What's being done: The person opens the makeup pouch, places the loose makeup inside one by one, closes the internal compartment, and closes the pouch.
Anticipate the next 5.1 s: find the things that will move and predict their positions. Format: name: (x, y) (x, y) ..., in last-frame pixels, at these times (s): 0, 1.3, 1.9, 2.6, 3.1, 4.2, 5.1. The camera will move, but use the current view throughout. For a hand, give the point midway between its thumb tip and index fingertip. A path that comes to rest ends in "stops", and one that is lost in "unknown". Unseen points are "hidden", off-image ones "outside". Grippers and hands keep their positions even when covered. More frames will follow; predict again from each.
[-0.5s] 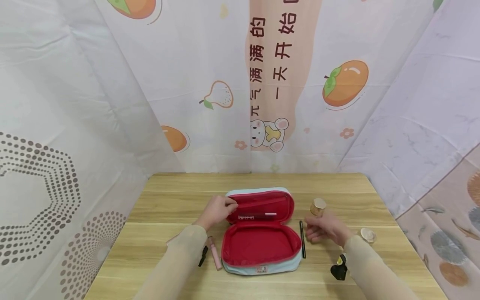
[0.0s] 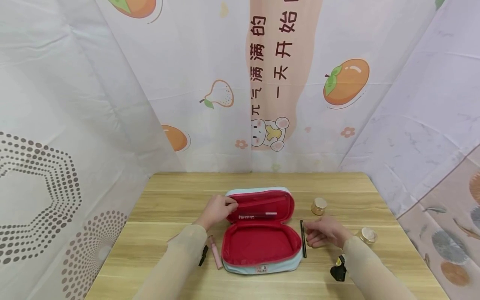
black eyeliner pencil: (303, 238) (305, 239) (307, 234) (306, 230) (306, 221) (292, 208) (283, 194)
right hand: (305, 232) (306, 243) (307, 235) (305, 228) (304, 221) (291, 207) (286, 195)

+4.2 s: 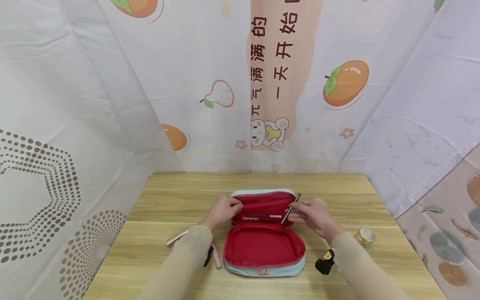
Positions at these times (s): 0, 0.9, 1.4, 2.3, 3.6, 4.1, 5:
black eyeliner pencil: (291, 208) (283, 194) (281, 191) (266, 199) (262, 213) stops
left hand: (240, 209) (242, 209) (243, 210) (243, 209) (242, 208) (242, 208) (220, 218)
right hand: (290, 208) (286, 196) (280, 192) (264, 205) (293, 193) (295, 203) (296, 206)

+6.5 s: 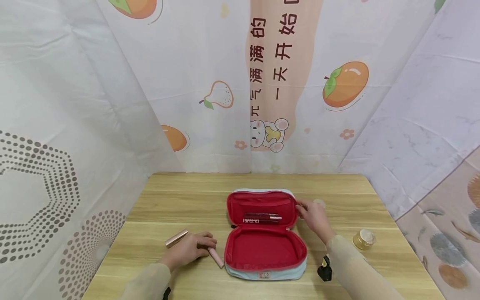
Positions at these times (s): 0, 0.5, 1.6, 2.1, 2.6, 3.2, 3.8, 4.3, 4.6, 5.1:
pink lip gloss tube: (215, 254) (214, 254) (227, 234) (246, 233) (254, 236) (255, 241) stops
left hand: (212, 251) (208, 253) (221, 235) (239, 234) (248, 238) (248, 238) (223, 231) (194, 235) (191, 243) (192, 250)

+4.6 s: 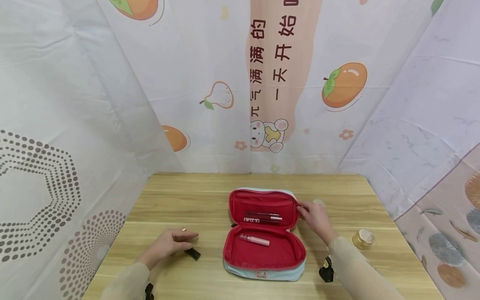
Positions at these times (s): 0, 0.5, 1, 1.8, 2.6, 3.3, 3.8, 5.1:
black lipstick: (191, 252) (191, 250) (190, 250) (192, 242) (212, 231) (230, 230) (240, 235) (248, 241)
left hand: (191, 242) (192, 249) (193, 253) (192, 246) (214, 233) (233, 233) (241, 240) (248, 244)

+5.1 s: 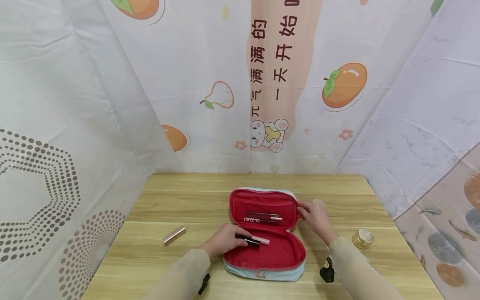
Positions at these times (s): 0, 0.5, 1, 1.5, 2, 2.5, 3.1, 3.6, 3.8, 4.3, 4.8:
rose gold lipstick: (175, 236) (175, 236) (175, 236) (175, 236) (175, 235) (176, 234) (174, 237) (175, 237) (179, 236) (192, 232) (204, 227)
left hand: (249, 244) (248, 241) (243, 233) (212, 227) (183, 226) (176, 232) (176, 237) (175, 238) (179, 237) (192, 233) (205, 228)

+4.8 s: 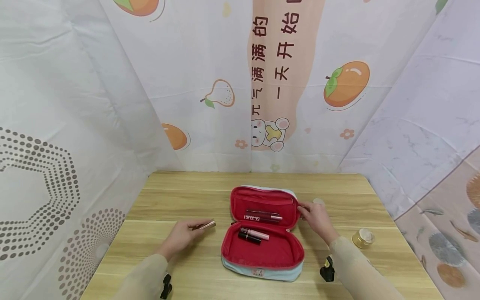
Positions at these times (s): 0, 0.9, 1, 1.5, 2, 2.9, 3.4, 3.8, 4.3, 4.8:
rose gold lipstick: (204, 227) (226, 225) (229, 226) (237, 230) (242, 237) (245, 244) stops
left hand: (205, 228) (228, 227) (230, 228) (239, 234) (244, 241) (247, 245) (241, 226) (230, 210) (225, 204) (230, 203)

